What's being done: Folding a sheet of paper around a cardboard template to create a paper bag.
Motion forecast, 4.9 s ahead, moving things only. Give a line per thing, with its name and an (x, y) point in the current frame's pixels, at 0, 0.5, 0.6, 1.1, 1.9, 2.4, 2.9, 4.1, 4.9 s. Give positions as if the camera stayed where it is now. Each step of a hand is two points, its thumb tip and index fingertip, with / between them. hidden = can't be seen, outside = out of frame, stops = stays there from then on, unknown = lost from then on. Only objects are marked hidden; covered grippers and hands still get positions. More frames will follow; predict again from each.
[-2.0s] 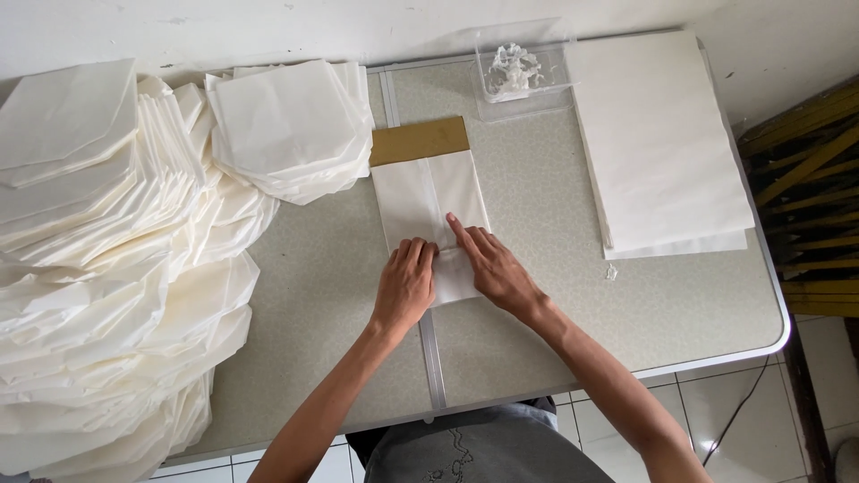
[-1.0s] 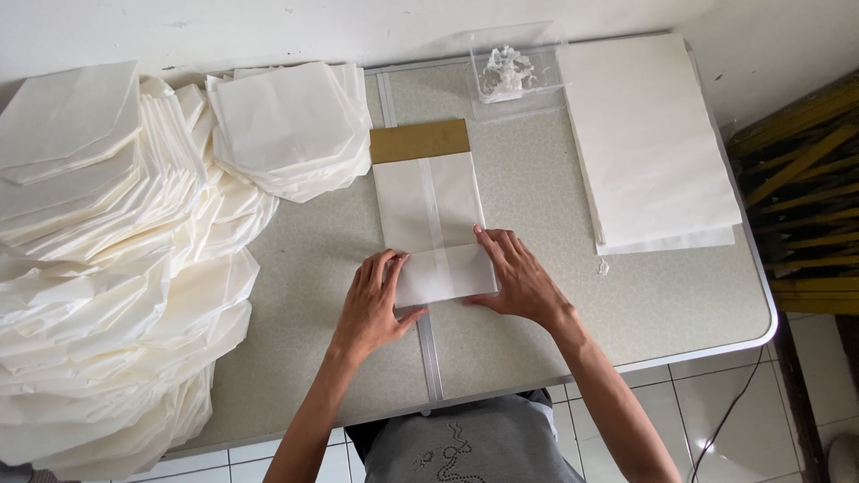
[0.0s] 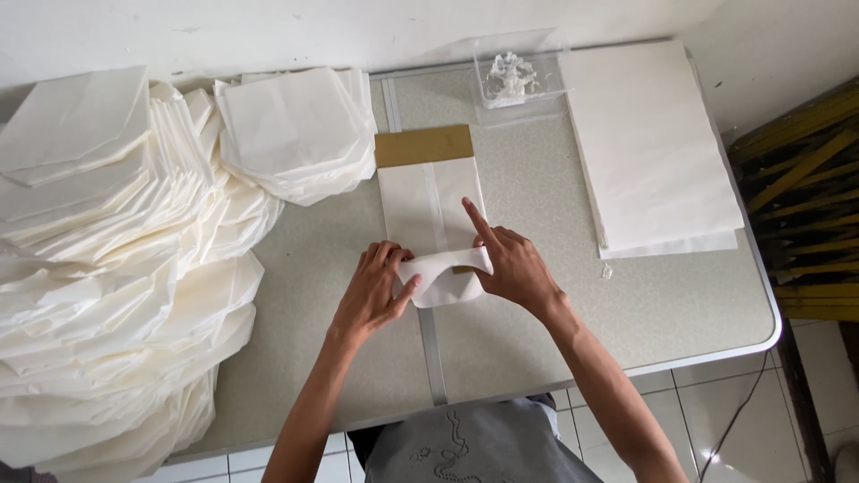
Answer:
brown cardboard template: (424, 146) (424, 146) (424, 146) (426, 144) (448, 141) (431, 149) stops
left hand: (421, 278)/(411, 261) (417, 253)/(410, 252) (416, 250)/(409, 252) (426, 249)/(415, 244) (456, 239)/(461, 233) (406, 279)/(407, 257) (414, 261)/(410, 250) (416, 227)/(407, 212) (386, 270)/(388, 266)
right hand: (479, 271)/(464, 204) (470, 250)/(465, 192) (457, 261)/(459, 194) (485, 255)/(473, 208) (482, 256)/(474, 214) (485, 253)/(475, 212) (478, 252)/(474, 212) (484, 250)/(480, 181) (486, 257)/(478, 212)

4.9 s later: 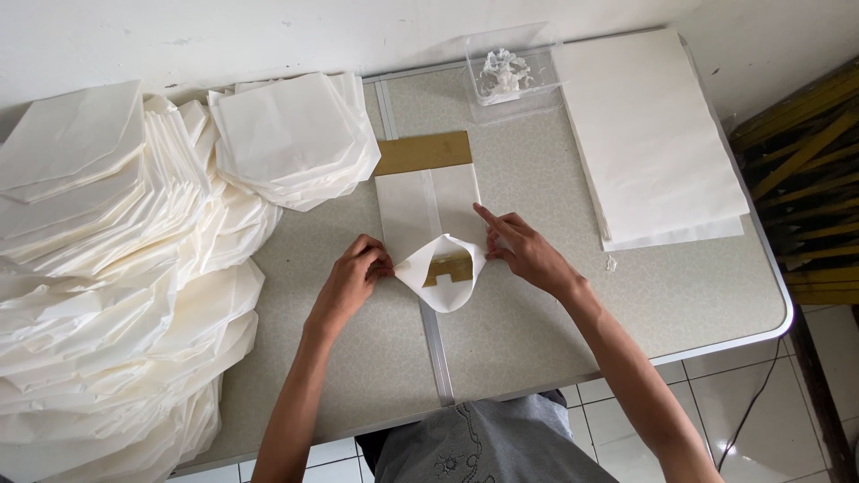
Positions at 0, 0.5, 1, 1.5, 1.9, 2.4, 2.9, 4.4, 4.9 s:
left hand: (388, 274)/(390, 269) (391, 273)/(394, 264) (388, 274)/(391, 268) (405, 264)/(405, 236) (415, 246)/(405, 210) (431, 219)/(410, 195) (431, 218)/(411, 196) (426, 221)/(418, 198) (427, 239)/(420, 195)
right hand: (488, 256)/(477, 210) (488, 255)/(478, 212) (493, 252)/(485, 214) (475, 251)/(478, 197) (457, 232)/(471, 171) (434, 216)/(465, 160) (466, 234)/(467, 169) (446, 229)/(449, 170) (437, 235)/(443, 172)

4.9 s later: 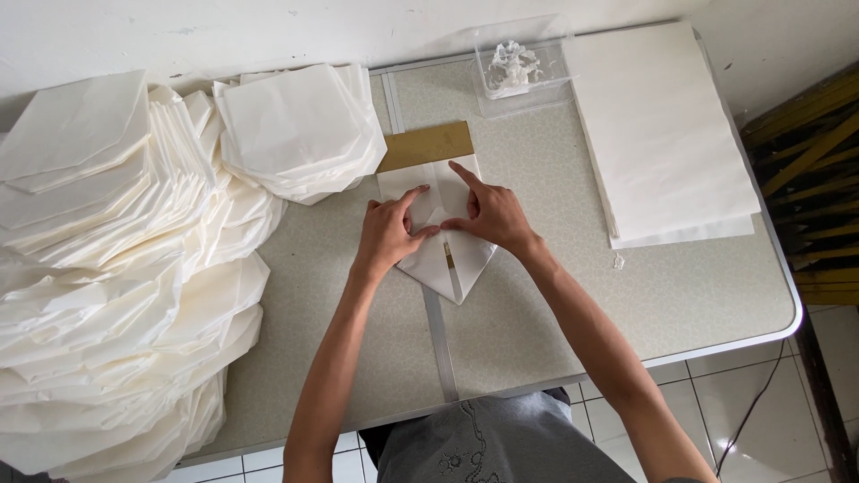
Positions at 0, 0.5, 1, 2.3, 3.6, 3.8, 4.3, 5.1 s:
left hand: (434, 233)/(428, 189) (424, 239)/(425, 192) (415, 275)/(418, 207) (439, 214)/(433, 214) (439, 212)/(436, 211) (439, 212)/(436, 213) (435, 214)/(435, 212) (416, 228)/(416, 208)
right hand: (445, 230)/(452, 165) (460, 226)/(454, 173) (460, 224)/(455, 178) (450, 215)/(446, 196) (449, 216)/(445, 204) (449, 213)/(441, 206) (451, 217)/(444, 206) (447, 226)/(446, 188)

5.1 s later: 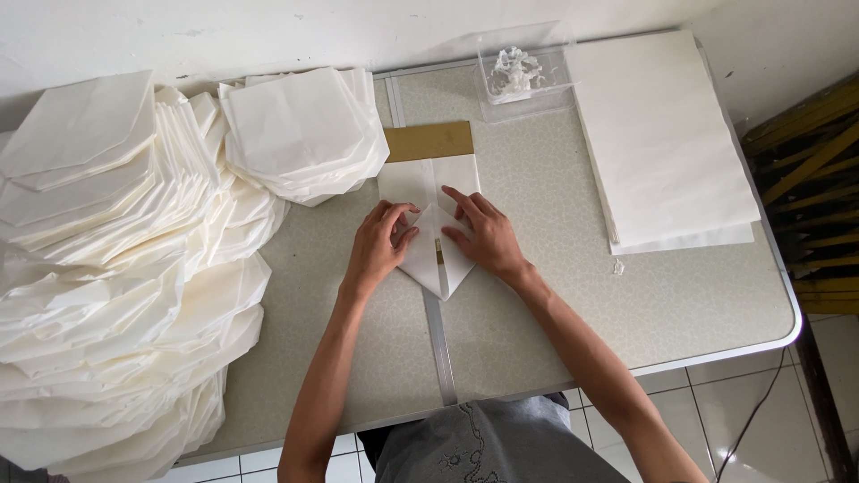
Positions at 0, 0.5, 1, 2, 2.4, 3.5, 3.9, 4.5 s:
left hand: (416, 230)/(416, 210) (421, 242)/(423, 230) (450, 306)/(426, 225) (411, 255)/(406, 204) (408, 255)/(403, 204) (437, 261)/(409, 198) (424, 242)/(410, 226) (417, 221)/(416, 216)
right hand: (447, 228)/(446, 190) (445, 293)/(448, 216) (446, 278)/(455, 202) (460, 252)/(457, 187) (477, 246)/(467, 182) (445, 252)/(458, 182) (457, 241)/(461, 190) (451, 224)/(451, 186)

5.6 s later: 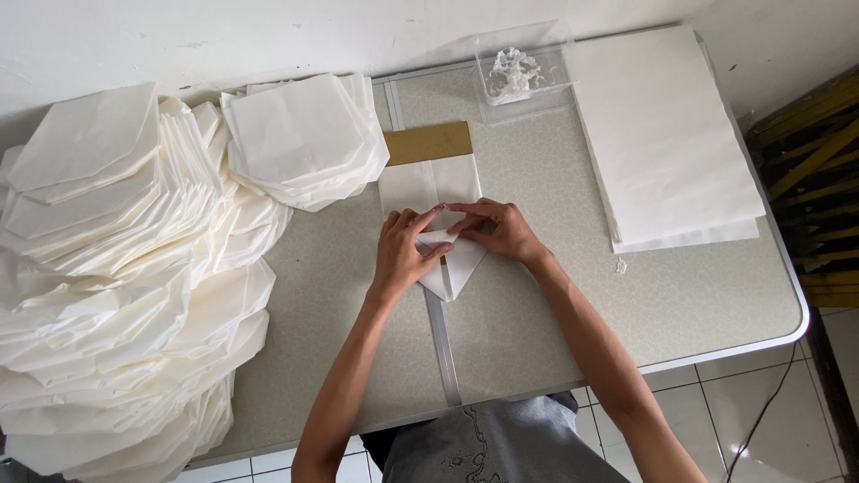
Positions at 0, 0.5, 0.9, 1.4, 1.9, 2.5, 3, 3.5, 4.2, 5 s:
left hand: (451, 245)/(441, 207) (456, 264)/(437, 198) (445, 243)/(433, 200) (449, 256)/(437, 196) (452, 246)/(426, 191) (425, 226)/(397, 185) (431, 235)/(420, 195) (445, 246)/(434, 202) (453, 256)/(426, 192) (453, 255)/(433, 199)
right hand: (460, 236)/(447, 205) (448, 241)/(445, 195) (450, 242)/(452, 184) (463, 228)/(454, 183) (452, 243)/(453, 187) (449, 243)/(448, 195) (448, 238)/(444, 194) (444, 247)/(442, 199) (444, 237)/(446, 189) (451, 233)/(450, 191)

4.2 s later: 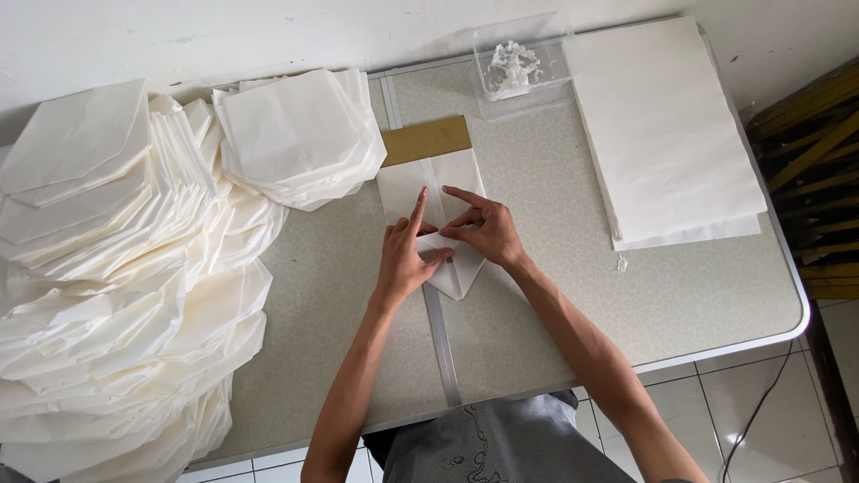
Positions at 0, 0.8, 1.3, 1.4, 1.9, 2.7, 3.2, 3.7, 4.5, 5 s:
left hand: (451, 255)/(423, 190) (451, 254)/(431, 197) (452, 253)/(438, 201) (447, 253)/(435, 202) (417, 237)/(424, 197) (412, 238)/(419, 198) (437, 251)/(433, 239) (435, 251)/(434, 239) (435, 249)/(433, 224) (423, 239)/(433, 228)
right hand: (442, 236)/(443, 187) (449, 232)/(448, 189) (456, 237)/(451, 193) (459, 231)/(453, 191) (459, 229)/(451, 190) (461, 232)/(449, 190) (459, 232)/(448, 193) (453, 240)/(443, 212) (456, 238)/(449, 212) (469, 221)/(459, 201)

